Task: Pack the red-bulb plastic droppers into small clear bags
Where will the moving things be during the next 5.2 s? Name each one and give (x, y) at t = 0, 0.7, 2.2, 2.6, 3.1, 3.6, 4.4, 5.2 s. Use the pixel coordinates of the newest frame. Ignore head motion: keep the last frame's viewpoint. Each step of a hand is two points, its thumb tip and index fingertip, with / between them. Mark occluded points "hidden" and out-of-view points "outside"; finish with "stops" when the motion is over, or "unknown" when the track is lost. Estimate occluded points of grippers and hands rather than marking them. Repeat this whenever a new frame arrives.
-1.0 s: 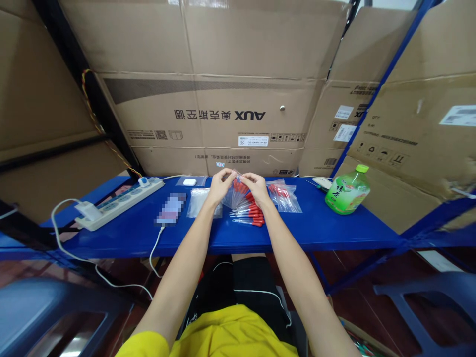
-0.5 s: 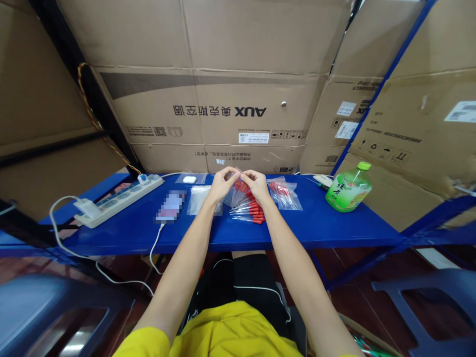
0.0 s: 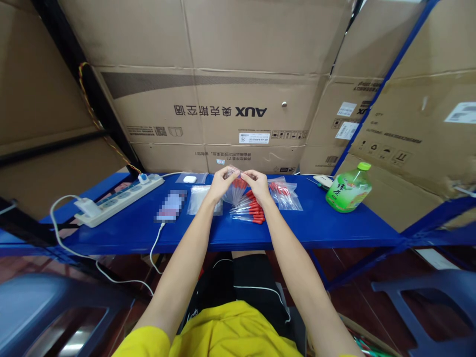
clear zip bag of droppers: (237, 189) (234, 187) (289, 191) stops
small clear zip bag: (200, 200) (200, 200) (209, 200) (214, 191) (236, 184) (237, 172) (243, 178) (239, 170)
left hand: (240, 171)/(239, 175) (238, 170)/(236, 174) (209, 188)/(207, 181) (214, 178)/(209, 168) (236, 176)/(233, 169) (245, 178)/(243, 180) (238, 178)/(237, 182) (233, 167)/(246, 175)
right hand: (241, 175)/(242, 177) (243, 173)/(242, 174) (293, 170)/(298, 167) (265, 165)/(265, 162) (243, 177)/(241, 179) (243, 178)/(242, 177) (252, 175)/(251, 177) (252, 176)/(246, 170)

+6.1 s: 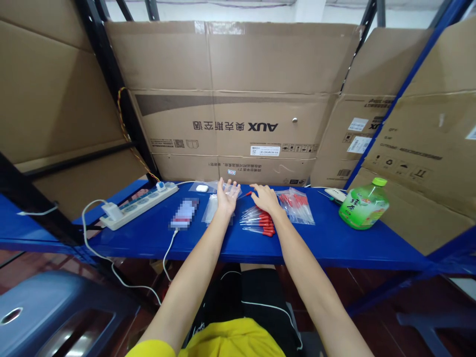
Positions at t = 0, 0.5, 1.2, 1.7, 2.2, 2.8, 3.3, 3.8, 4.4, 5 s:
red-bulb plastic dropper: (246, 194) (244, 195) (244, 192) (243, 195) (238, 192) (239, 194) (235, 194) (235, 194) (236, 194) hidden
red-bulb plastic dropper: hidden hidden hidden hidden hidden hidden hidden (265, 205) (253, 198) (242, 194)
left hand: (222, 176)/(227, 180) (216, 177)/(222, 182) (208, 181)/(217, 180) (212, 180)/(219, 183) (227, 181)/(230, 183) (232, 183)/(234, 184) (233, 184)/(232, 185) (232, 185)/(232, 186) (232, 184)/(234, 185) (238, 185)/(239, 183)
right hand: (254, 193)/(250, 187) (253, 197)/(247, 195) (251, 190)/(248, 190) (243, 196)/(241, 195) (240, 195)/(238, 193) (244, 194)/(243, 194) (259, 193)/(257, 191) (268, 208)/(272, 208) (255, 196)/(258, 197) (247, 195)/(246, 196)

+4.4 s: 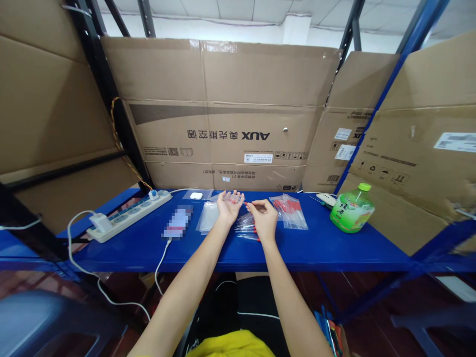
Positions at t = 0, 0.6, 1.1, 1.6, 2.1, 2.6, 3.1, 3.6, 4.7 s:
red-bulb plastic dropper: (247, 205) (236, 201) hidden hidden hidden hidden hidden hidden hidden
red-bulb plastic dropper: hidden hidden (259, 212) (258, 206) (233, 204) (234, 201) (234, 200) hidden hidden
red-bulb plastic dropper: hidden hidden hidden hidden hidden hidden hidden (256, 222) (259, 208)
left hand: (227, 191)/(228, 192) (233, 193)/(233, 191) (231, 193)/(230, 194) (224, 192)/(225, 193) (229, 191)/(230, 193) (230, 191)/(232, 190) (237, 192)/(238, 189) (237, 194)/(234, 195) (231, 193)/(232, 192)
right hand: (249, 204)/(252, 204) (241, 203)/(240, 203) (263, 212)/(264, 215) (267, 206)/(269, 207) (236, 208)/(234, 206) (231, 203)/(232, 202) (235, 202)/(233, 202) (261, 220)/(262, 219) (263, 206)/(265, 207)

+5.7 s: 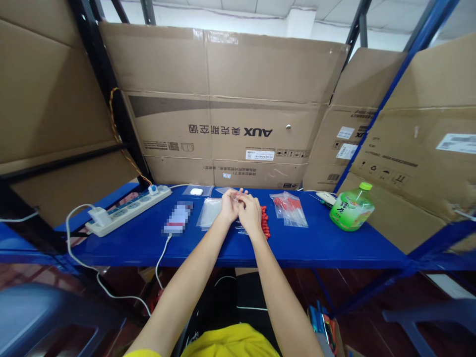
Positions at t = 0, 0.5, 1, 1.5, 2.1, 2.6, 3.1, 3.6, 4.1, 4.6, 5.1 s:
small clear zip bag: (231, 195) (230, 197) (228, 196) (230, 196) (232, 194) (234, 193) (243, 180) (249, 195) (238, 196) (240, 201) (242, 202)
red-bulb plastic dropper: hidden (256, 219) (259, 206) (238, 199) (238, 197) hidden hidden hidden hidden hidden hidden
left hand: (237, 192)/(240, 188) (236, 193)/(235, 190) (233, 191)/(232, 188) (233, 191)/(235, 187) (239, 194)/(244, 188) (234, 189)/(239, 186) (223, 182)/(238, 187) (239, 180)/(241, 183) (235, 179)/(235, 183) (238, 181)/(238, 184) (244, 184)/(243, 187)
right hand: (242, 203)/(234, 199) (262, 218)/(260, 215) (271, 210)/(269, 210) (242, 202)/(242, 202) (241, 200)/(240, 198) (242, 199)/(242, 190) (257, 173)/(256, 175) (254, 175)/(256, 181) (247, 184)/(247, 183) (242, 187)/(243, 189) (243, 187)/(244, 189)

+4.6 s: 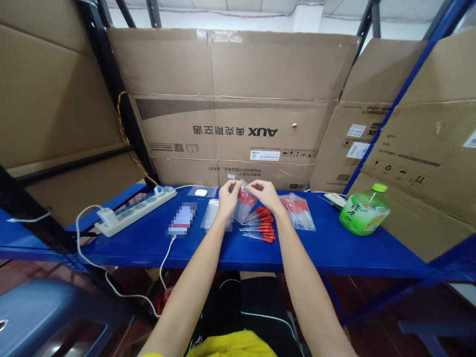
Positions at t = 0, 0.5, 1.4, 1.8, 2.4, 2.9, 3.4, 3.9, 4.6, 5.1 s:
small clear zip bag: (244, 202) (246, 204) (248, 204) (249, 205) (249, 203) (248, 203) (251, 201) (275, 197) (292, 207) (301, 214)
small clear zip bag: (212, 214) (212, 214) (212, 214) (212, 214) (212, 214) (212, 214) (212, 214) (212, 214) (223, 212) (233, 208)
left hand: (242, 182)/(242, 186) (249, 186)/(247, 189) (249, 187)/(249, 191) (253, 189)/(252, 192) (252, 189)/(251, 192) (253, 189)/(251, 190) (247, 185)/(249, 187) (237, 182)/(242, 189) (219, 202)/(218, 191) (234, 190)/(230, 177)
right hand: (246, 189)/(247, 190) (247, 189)/(248, 190) (251, 191)/(252, 193) (252, 190)/(253, 193) (254, 190)/(254, 193) (255, 189)/(255, 191) (261, 185)/(262, 190) (282, 179)/(283, 184) (298, 189)/(300, 184) (245, 190)/(243, 183)

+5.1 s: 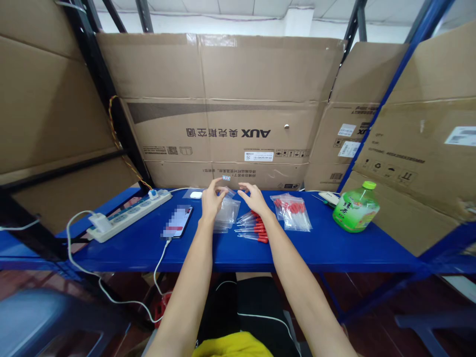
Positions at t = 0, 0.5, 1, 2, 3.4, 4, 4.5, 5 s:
small clear zip bag: (227, 209) (232, 206) (234, 187) (242, 194) (236, 195) (231, 200) (232, 198) (223, 196)
left hand: (228, 191)/(224, 179) (238, 192)/(234, 182) (244, 191)/(242, 193) (243, 195)/(242, 202) (231, 187)/(236, 189) (230, 185)/(235, 191) (235, 187)/(237, 192) (215, 186)/(221, 190)
right hand: (239, 191)/(238, 185) (244, 195)/(241, 192) (246, 191)/(246, 193) (246, 193)/(249, 197) (239, 200)/(237, 196) (231, 204)/(229, 204) (234, 201)/(233, 199) (259, 204)/(261, 208)

